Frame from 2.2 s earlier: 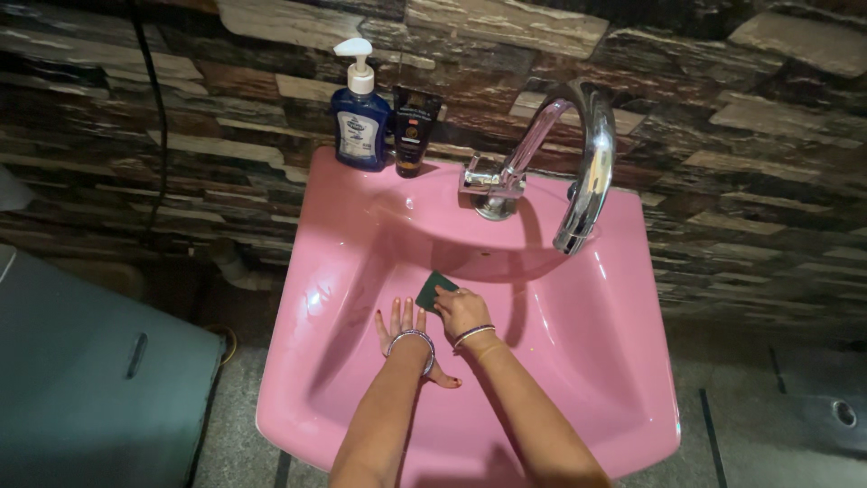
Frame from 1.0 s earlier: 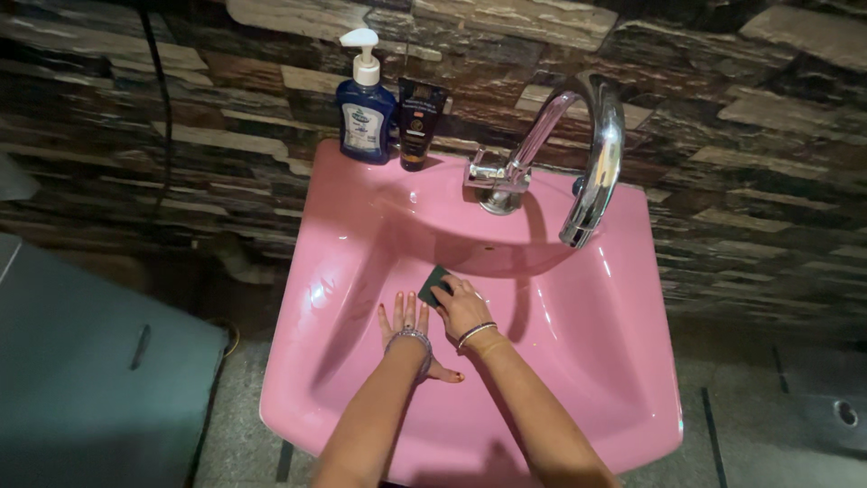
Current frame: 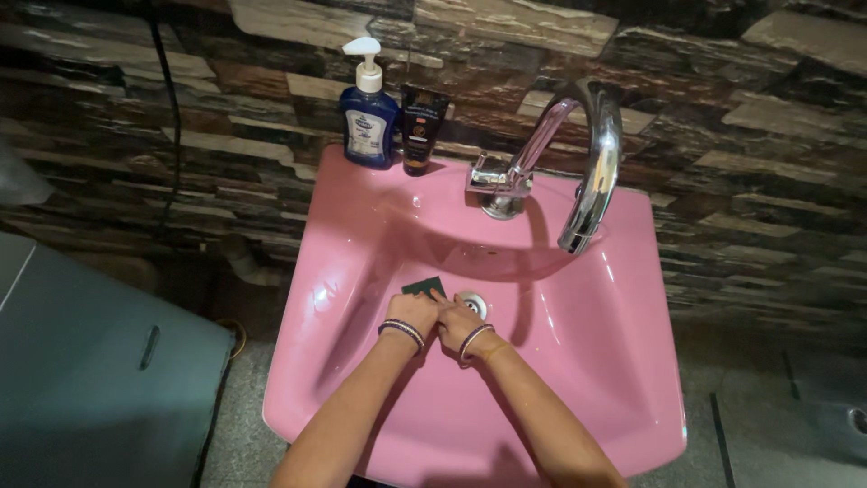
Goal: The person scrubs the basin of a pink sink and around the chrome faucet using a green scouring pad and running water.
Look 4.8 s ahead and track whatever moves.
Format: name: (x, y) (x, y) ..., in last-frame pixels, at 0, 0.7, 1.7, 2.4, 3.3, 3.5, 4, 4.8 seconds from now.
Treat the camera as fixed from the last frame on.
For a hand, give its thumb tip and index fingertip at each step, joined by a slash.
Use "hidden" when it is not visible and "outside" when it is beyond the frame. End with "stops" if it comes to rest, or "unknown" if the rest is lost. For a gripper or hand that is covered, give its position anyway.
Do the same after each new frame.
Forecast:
left hand: (422, 322)/(424, 311) (472, 200)/(460, 197) (481, 152)/(480, 143) (449, 233)/(446, 245) (544, 303)/(531, 294) (529, 314)/(518, 299) (514, 314)/(507, 286) (458, 363)/(473, 326)
right hand: (443, 326)/(425, 305) (439, 336)/(420, 305) (435, 340)/(421, 306) (498, 269)/(497, 286) (489, 257)/(493, 258) (465, 240)/(474, 244) (466, 165)/(474, 154) (492, 280)/(482, 296)

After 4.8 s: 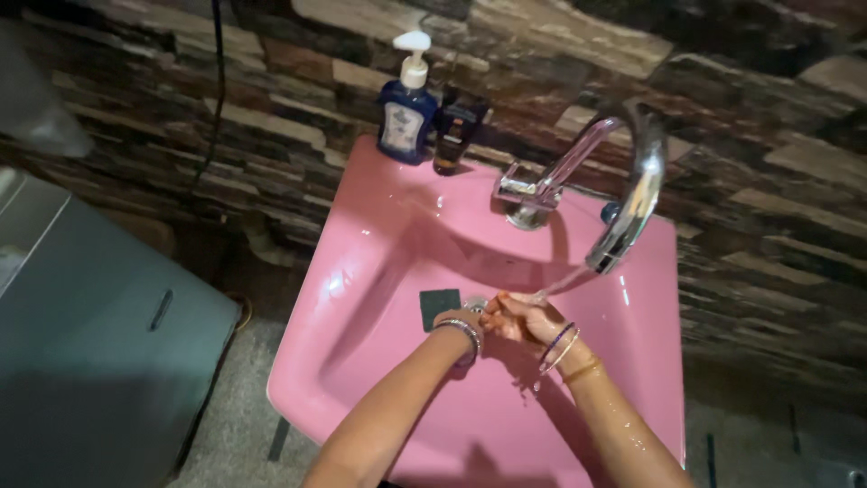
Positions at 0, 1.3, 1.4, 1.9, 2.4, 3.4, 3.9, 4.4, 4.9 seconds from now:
left hand: (458, 366)/(477, 331) (452, 324)/(444, 304) (454, 319)/(445, 310) (452, 325)/(445, 314) (448, 330)/(443, 315) (450, 333)/(440, 314) (447, 337)/(439, 318) (448, 335)/(439, 316) (444, 341)/(439, 323)
right hand: (502, 288)/(490, 302) (459, 358)/(448, 325) (463, 364)/(455, 341) (459, 360)/(453, 354) (487, 353)/(497, 322) (541, 332)/(558, 316) (530, 351)/(521, 352) (586, 324)/(560, 318) (521, 349)/(517, 342)

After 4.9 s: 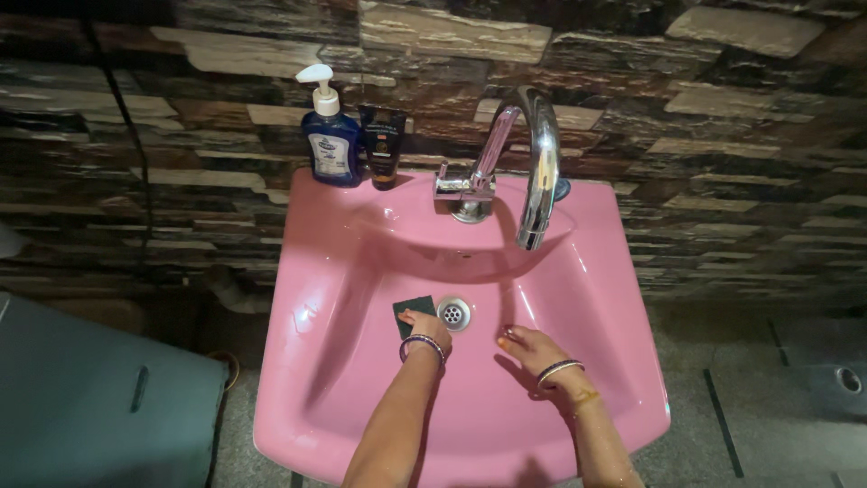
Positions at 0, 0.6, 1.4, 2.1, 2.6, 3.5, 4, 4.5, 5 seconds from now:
left hand: (435, 349)/(426, 332) (435, 348)/(424, 331) (425, 353)/(423, 340) (490, 331)/(491, 328) (491, 303)/(480, 297) (499, 308)/(496, 307) (427, 325)/(420, 314) (445, 200)/(433, 192) (425, 333)/(421, 326)
right hand: (505, 338)/(502, 332) (505, 334)/(509, 324) (517, 338)/(519, 342) (426, 228)/(448, 185) (457, 214)/(453, 213) (510, 299)/(494, 286) (432, 306)/(447, 330) (412, 278)/(420, 284) (486, 347)/(487, 348)

